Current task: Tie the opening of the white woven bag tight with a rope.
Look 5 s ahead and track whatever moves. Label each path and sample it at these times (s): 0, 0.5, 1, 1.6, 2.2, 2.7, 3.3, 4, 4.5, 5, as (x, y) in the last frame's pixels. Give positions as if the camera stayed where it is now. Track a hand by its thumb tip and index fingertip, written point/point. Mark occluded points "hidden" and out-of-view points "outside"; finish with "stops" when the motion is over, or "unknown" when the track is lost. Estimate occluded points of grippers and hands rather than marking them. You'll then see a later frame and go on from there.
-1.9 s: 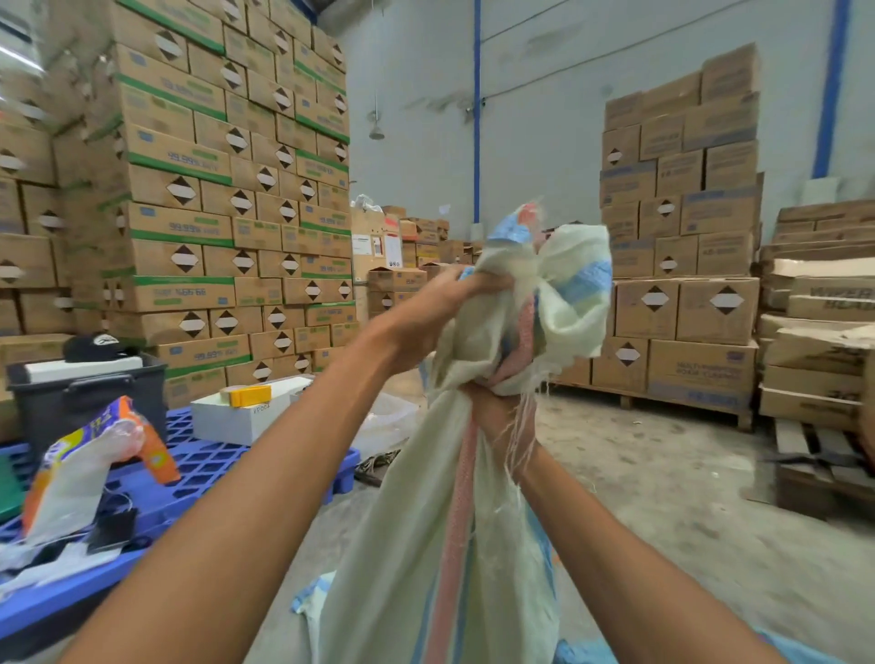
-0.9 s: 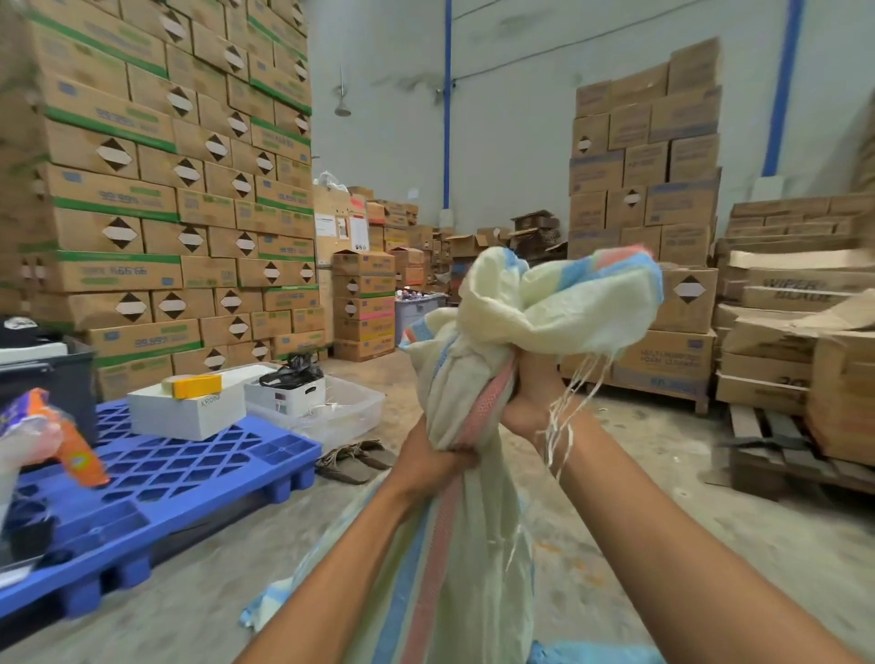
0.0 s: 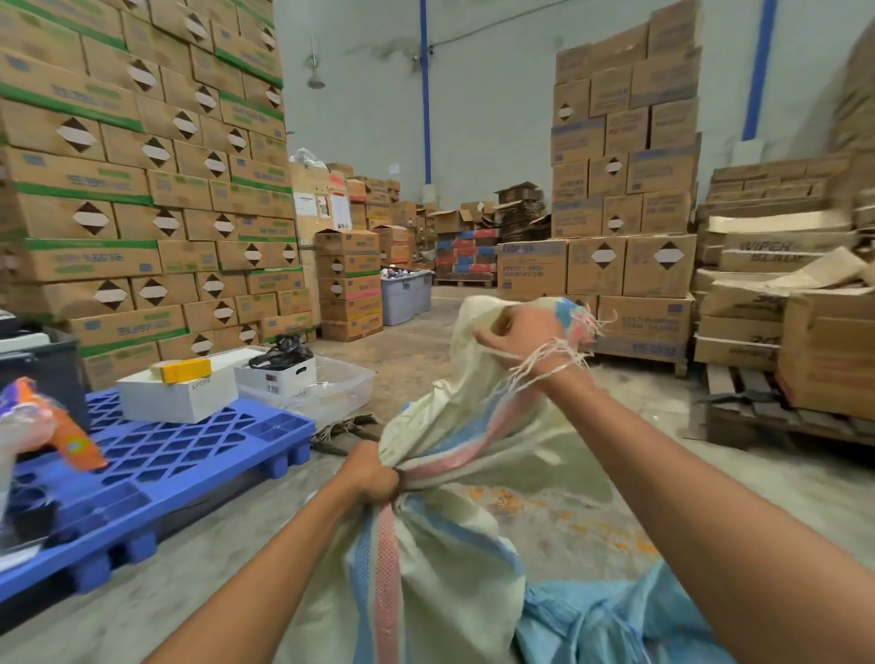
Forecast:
white woven bag with stripes: (431, 527) (402, 554) (400, 509) (415, 501) (430, 560) (425, 532) (421, 460) (474, 506) (468, 548) (461, 553)
left hand: (395, 486)/(400, 467) (373, 488)/(383, 470) (377, 429)/(392, 420) (443, 438)/(446, 448) (463, 480)/(459, 489) (482, 483)/(463, 465) (452, 382)/(432, 370) (522, 402)/(503, 388) (489, 480)/(491, 483) (486, 455)/(477, 447)
right hand: (474, 328)/(497, 338) (457, 380)/(459, 391) (395, 377)/(423, 440) (400, 341)/(402, 340) (487, 391)/(505, 477) (391, 397)/(405, 398) (414, 278)/(420, 261) (471, 267)/(472, 251) (473, 356)/(495, 405) (404, 384)/(433, 384)

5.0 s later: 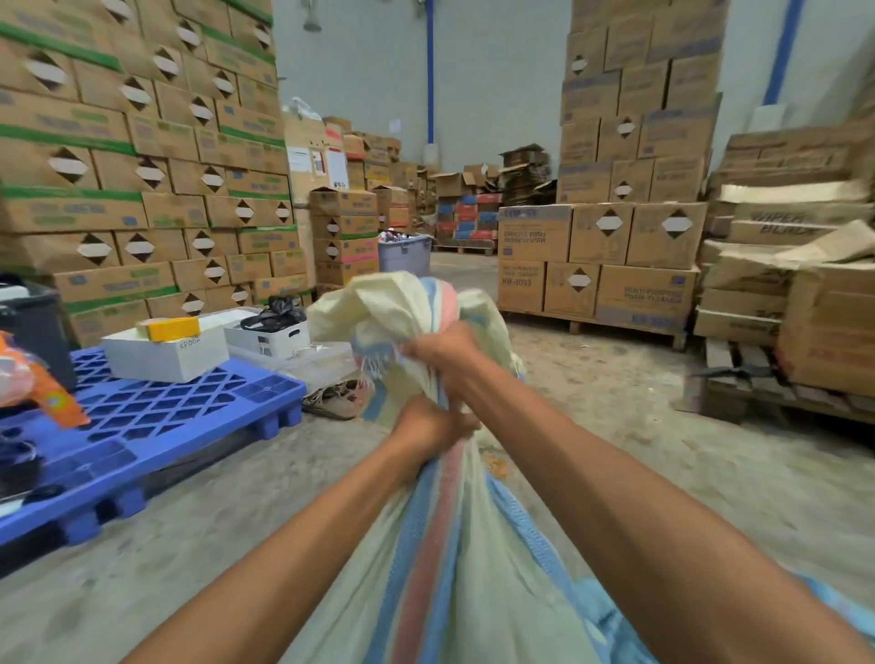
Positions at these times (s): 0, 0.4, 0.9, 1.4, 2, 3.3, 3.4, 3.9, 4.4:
white woven bag with stripes: (444, 520) (421, 458) (411, 386) (445, 391) (518, 525) outside outside (510, 575) (468, 560)
thin dark rope: hidden hidden hidden hidden hidden outside outside (555, 466) (528, 449)
left hand: (475, 422)/(465, 414) (433, 400)/(441, 388) (452, 217)/(427, 241) (497, 286)/(496, 269) (570, 403)/(551, 417) (701, 640)/(662, 615) (698, 618)/(654, 589) (541, 423)/(545, 465) (521, 448)/(516, 472)
right hand: (390, 345)/(422, 347) (360, 255)/(359, 254) (402, 74)/(419, 84) (443, 127)/(465, 149) (515, 294)/(505, 325) outside outside (575, 462)/(568, 472) (533, 446)/(537, 457)

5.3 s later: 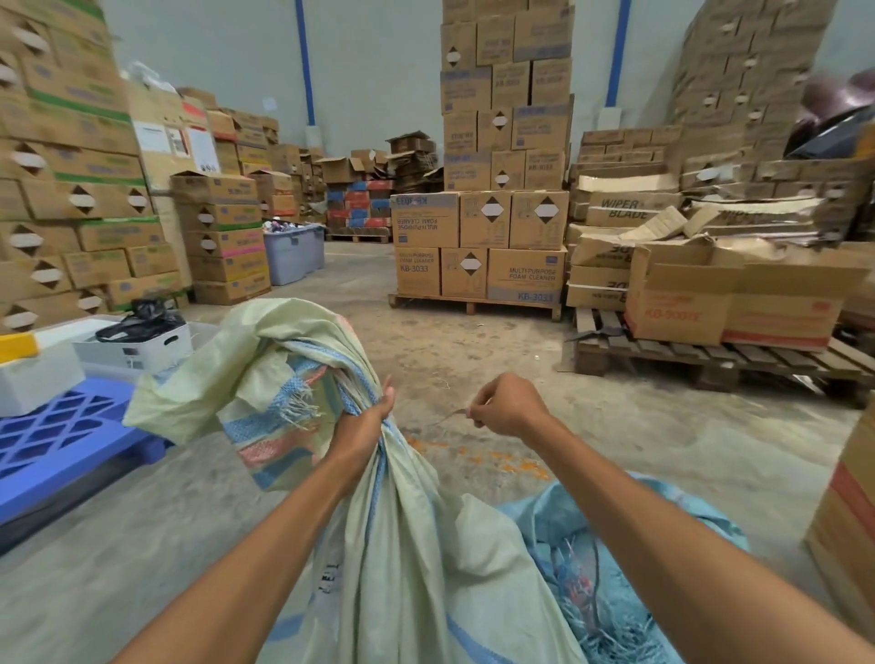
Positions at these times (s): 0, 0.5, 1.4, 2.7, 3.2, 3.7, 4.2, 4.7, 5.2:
white woven bag with stripes: (390, 527) (381, 507) (341, 528) (415, 556) (440, 553) (435, 550) (438, 547) (421, 571) (398, 546)
thin dark rope: (462, 412) (397, 400) (337, 439) (445, 451) (459, 454) (459, 450) (462, 444) (426, 480) (418, 422)
left hand: (396, 387)/(395, 377) (393, 372)/(364, 386) (323, 437)/(312, 469) (434, 450)/(430, 449) (457, 440)/(457, 446) (438, 443)/(462, 443) (464, 410)/(449, 450) (404, 433)/(397, 446) (412, 405)/(398, 424)
right hand: (468, 411)/(471, 419) (406, 399)/(408, 407) (342, 434)/(340, 440) (455, 457)/(448, 464) (454, 453)/(475, 477) (464, 448)/(462, 453) (465, 449)/(468, 454) (443, 499)/(459, 505) (423, 405)/(418, 405)

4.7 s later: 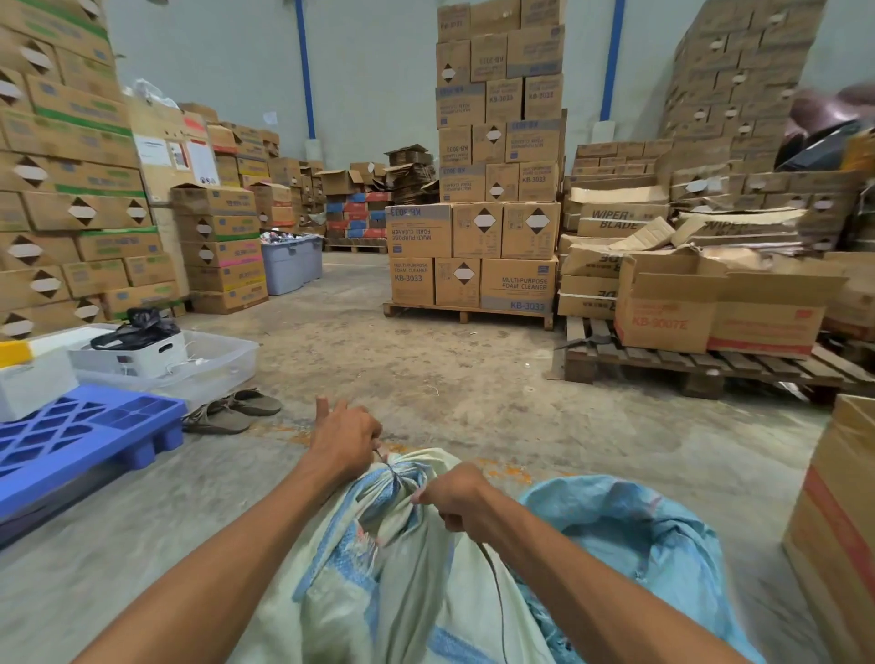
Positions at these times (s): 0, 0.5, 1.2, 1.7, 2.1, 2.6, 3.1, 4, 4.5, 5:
white woven bag with stripes: (390, 568) (364, 542) (363, 554) (377, 540) (393, 536) (399, 543) (407, 541) (398, 568) (377, 573) (359, 562)
thin dark rope: (396, 479) (386, 421) (359, 439) (388, 433) (406, 434) (413, 453) (415, 459) (398, 457) (391, 445) (275, 448)
left hand: (377, 435)/(370, 446) (383, 407)/(368, 424) (372, 410)/(356, 424) (368, 376)/(371, 398) (407, 446)/(409, 446) (415, 449)/(409, 463) (416, 442)/(417, 456) (379, 425)/(371, 437) (397, 415)/(391, 418) (292, 442)/(292, 421)
right hand: (412, 498)/(427, 504) (393, 406)/(388, 406) (376, 450)/(390, 417) (393, 435)/(401, 425) (413, 426)/(418, 423) (427, 443)/(422, 439) (418, 456)/(416, 451) (423, 474)/(412, 466) (401, 466)/(408, 438) (360, 432)/(367, 430)

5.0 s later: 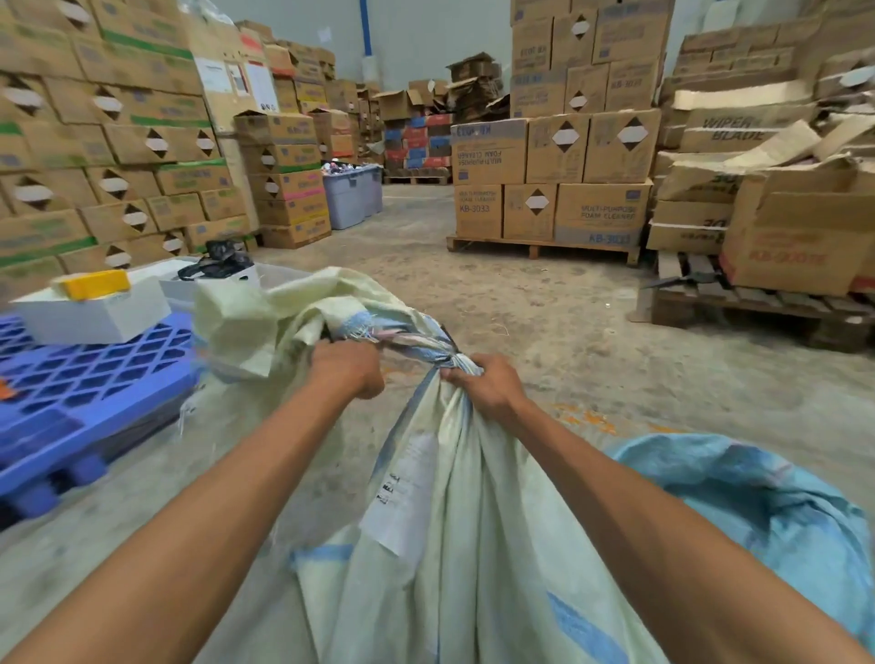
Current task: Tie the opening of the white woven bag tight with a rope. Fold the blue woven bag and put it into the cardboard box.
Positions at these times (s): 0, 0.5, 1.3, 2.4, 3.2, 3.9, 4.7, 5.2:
white woven bag with stripes: (444, 507) (445, 504) (391, 511) (282, 495) (331, 457) (549, 391) stops
blue woven bag: (745, 520) (745, 520) (745, 520) (745, 520) (745, 520) (745, 520) (752, 588) (788, 479)
left hand: (371, 378)/(369, 356) (442, 446)/(429, 446) (322, 351)/(332, 360) (298, 414)/(306, 394) (355, 465)/(351, 427) (600, 428)/(558, 415) (701, 527)/(648, 534) (660, 422)/(659, 422)
right hand: (442, 372)/(449, 369) (462, 422)/(518, 410) (478, 399)/(480, 401) (430, 428)/(431, 382) (388, 499)/(410, 451) (766, 473)/(807, 458) (833, 538)/(834, 549) outside/(873, 411)

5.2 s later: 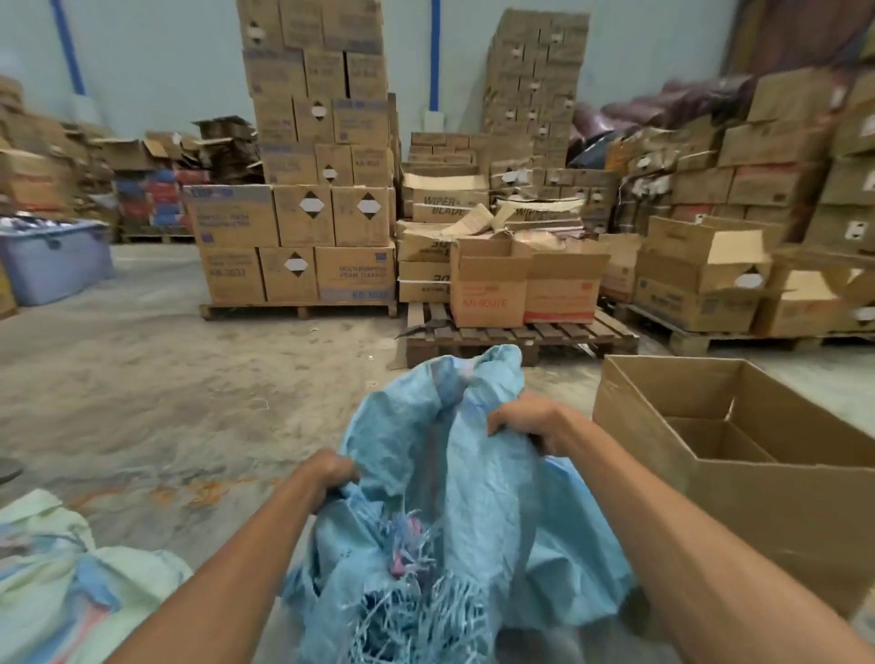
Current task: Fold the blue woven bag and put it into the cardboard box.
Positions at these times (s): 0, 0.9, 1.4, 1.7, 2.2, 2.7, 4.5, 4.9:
blue woven bag: (444, 507) (452, 443) (456, 429) (458, 421) (462, 409) (449, 403) (417, 438) (385, 375)
left hand: (356, 483)/(353, 484) (367, 406)/(385, 394) unknown
right hand: (487, 437)/(488, 430) (427, 335)/(451, 317) unknown

